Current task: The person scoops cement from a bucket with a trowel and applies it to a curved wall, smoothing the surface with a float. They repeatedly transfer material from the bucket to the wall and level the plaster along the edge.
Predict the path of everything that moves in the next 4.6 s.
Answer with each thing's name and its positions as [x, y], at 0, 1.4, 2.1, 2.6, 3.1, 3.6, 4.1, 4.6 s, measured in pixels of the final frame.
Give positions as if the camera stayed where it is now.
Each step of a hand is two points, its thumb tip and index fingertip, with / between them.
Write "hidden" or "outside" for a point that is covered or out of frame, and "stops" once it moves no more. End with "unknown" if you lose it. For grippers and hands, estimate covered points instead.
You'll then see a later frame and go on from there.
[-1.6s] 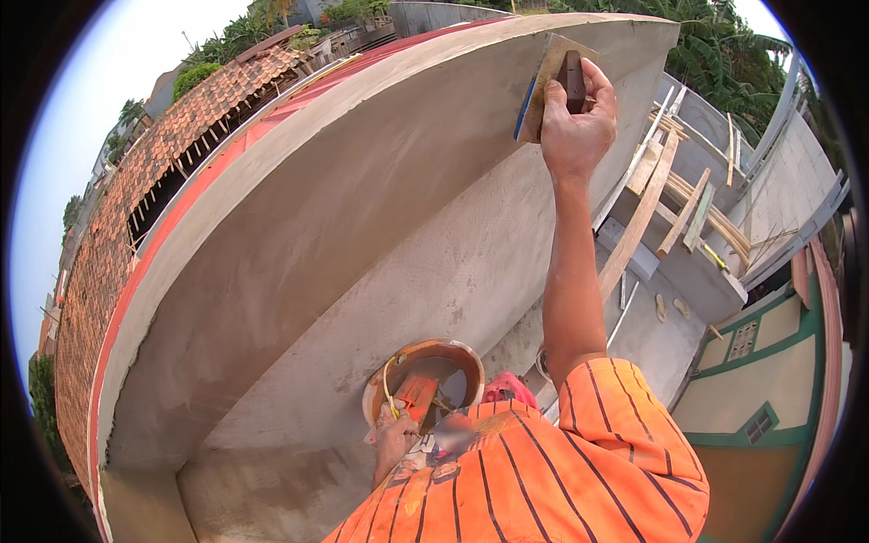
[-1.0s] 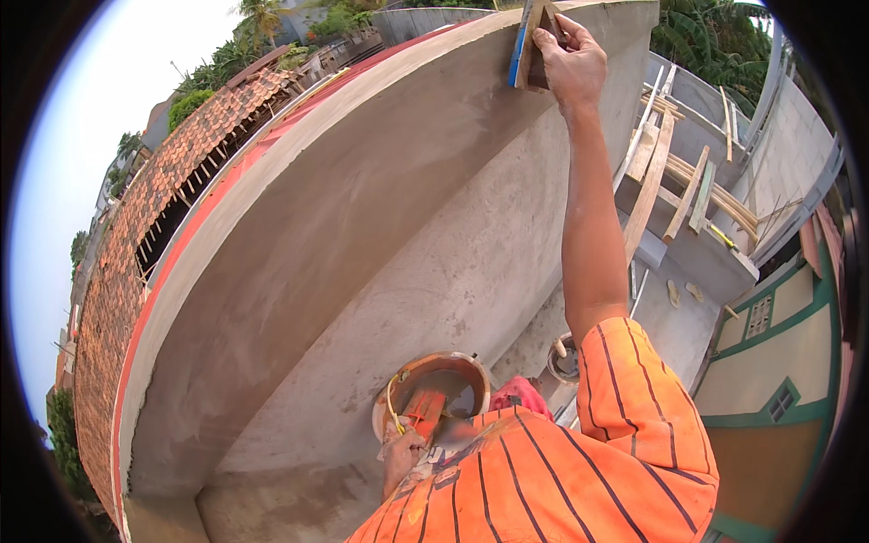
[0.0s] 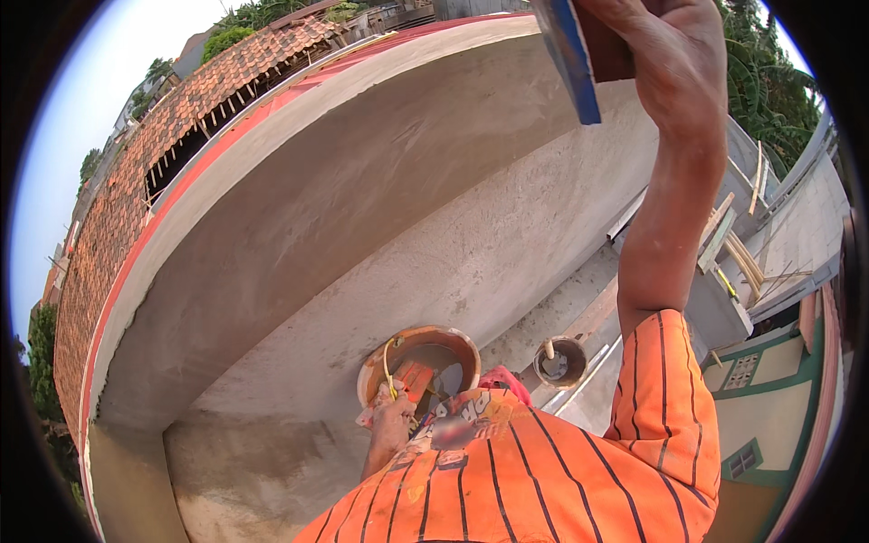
wooden plastering float with blue pad: [577, 52] hidden hidden hidden [444, 401] [294, 417] [192, 207] [214, 361]
orange cement bucket with yellow handle: [420, 373] [404, 406] [406, 413] [389, 406] [401, 401] [438, 378] [477, 347] [469, 355]
red-orange plastering trowel: [411, 381] [397, 445] [405, 450] [398, 440] [400, 444] [431, 402] [469, 374] [460, 381]
left hand: [408, 402]/[402, 390] [430, 427]/[418, 406] [457, 417]/[447, 408] [454, 369]/[445, 365] [443, 405]/[432, 401] [303, 418]/[288, 424] [226, 220]/[177, 243] [209, 359]/[201, 375]
right hand: [568, 18]/outside [390, 405]/[395, 426] [413, 434]/[411, 425] [401, 405]/[399, 399] [401, 393]/[404, 389] [427, 366]/[438, 363] [465, 331]/[475, 330] [465, 333]/[472, 330]

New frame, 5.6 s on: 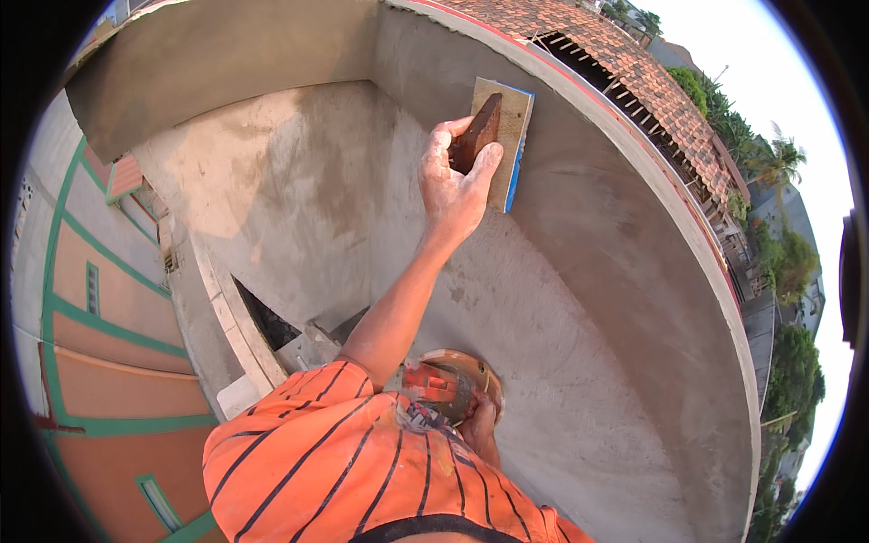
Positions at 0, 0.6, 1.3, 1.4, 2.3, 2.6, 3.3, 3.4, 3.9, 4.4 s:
wooden plastering float with blue pad: [498, 143] [459, 176] [486, 166] [453, 201] [569, 95] [553, 87] [477, 133] [485, 111] [509, 102] [465, 205]
left hand: [501, 144]/[482, 120] [462, 175]/[447, 159] [488, 179]/[473, 159] [453, 196]/[442, 182] [566, 106]/[561, 87] [552, 107]/[543, 82] [463, 129]/[471, 101] [456, 98]/[482, 80] [480, 90]/[510, 79] [451, 207]/[464, 187]

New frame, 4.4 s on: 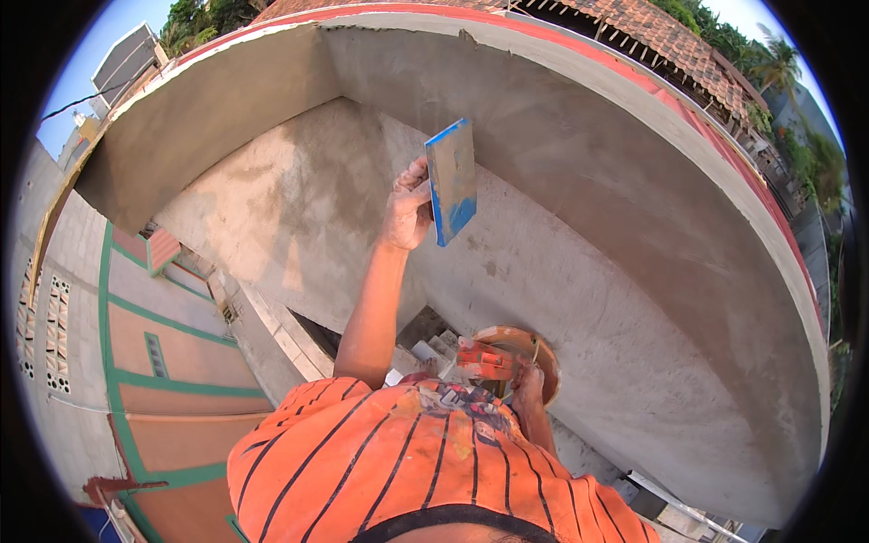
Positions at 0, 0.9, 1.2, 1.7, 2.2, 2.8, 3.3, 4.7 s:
wooden plastering float with blue pad: [451, 179] hidden hidden [459, 338] [449, 77] [558, 189] [530, 121] [438, 49]
orange cement bucket with yellow handle: [511, 368] [486, 348] [476, 340] [493, 346] [503, 364] [504, 362] [498, 361] [494, 357]
red-orange plastering trowel: [485, 361] [449, 347] [444, 337] [473, 349] [476, 358] [476, 359] [470, 360] [468, 357]
left hand: [436, 185]/[445, 163] [505, 385]/[510, 372] [502, 377]/[507, 365] [463, 328]/[467, 309] [451, 83]/[420, 55] [544, 205]/[536, 161] [525, 142]/[503, 103] [435, 56]/[409, 29]
right hand: [521, 355]/[523, 363] [497, 339]/[501, 345] [489, 333]/[493, 339] [502, 334]/[506, 342] [518, 347]/[518, 356] [518, 350]/[521, 359] [515, 348]/[517, 356] [508, 347]/[510, 355]

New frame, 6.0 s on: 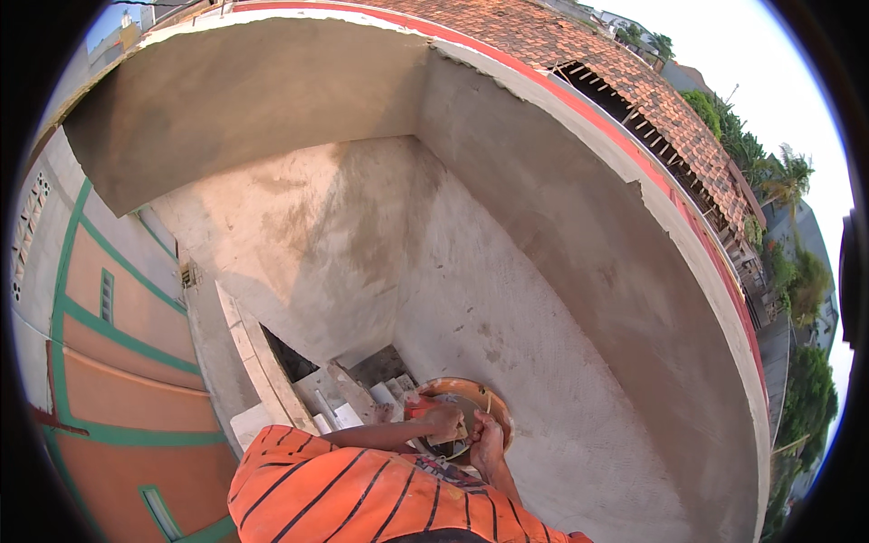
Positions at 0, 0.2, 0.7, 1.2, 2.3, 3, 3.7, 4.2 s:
wooden plastering float with blue pad: [448, 429] [445, 426] [438, 419] [431, 412] [537, 120] [505, 113] [502, 87] [434, 168]
orange cement bucket with yellow handle: [460, 418] [456, 413] [435, 402] [441, 407] [447, 421] [443, 417] [441, 411] [438, 411]
red-orange plastering trowel: [422, 407] [422, 407] [398, 396] hidden [418, 419] [419, 416] [419, 412] [411, 410]
left hand: [454, 432]/[459, 422] [458, 446]/[462, 436] [463, 435]/[467, 424] [436, 401]/[438, 385] [531, 129]/[513, 92] [501, 109]/[482, 84] [492, 79]/[473, 60] [431, 153]/[420, 139]
right hand: [476, 412]/[479, 419] [473, 411]/[475, 417] [457, 406]/[462, 412] [465, 400]/[468, 408] [465, 418]/[469, 424] [465, 412]/[469, 419] [465, 406]/[470, 414] [460, 405]/[466, 413]

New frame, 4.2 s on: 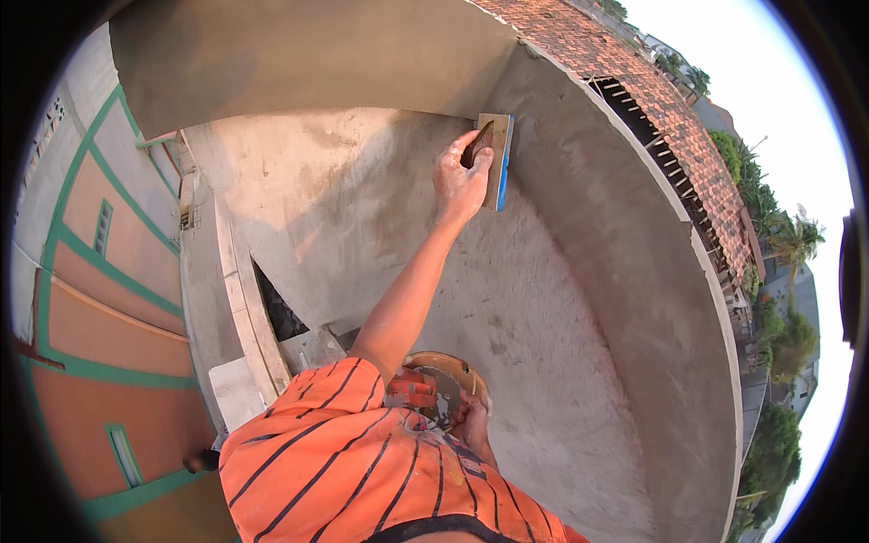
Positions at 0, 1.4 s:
wooden plastering float with blue pad: [492, 160] [552, 83]
left hand: [493, 145]/[482, 129] [544, 78]/[540, 54]

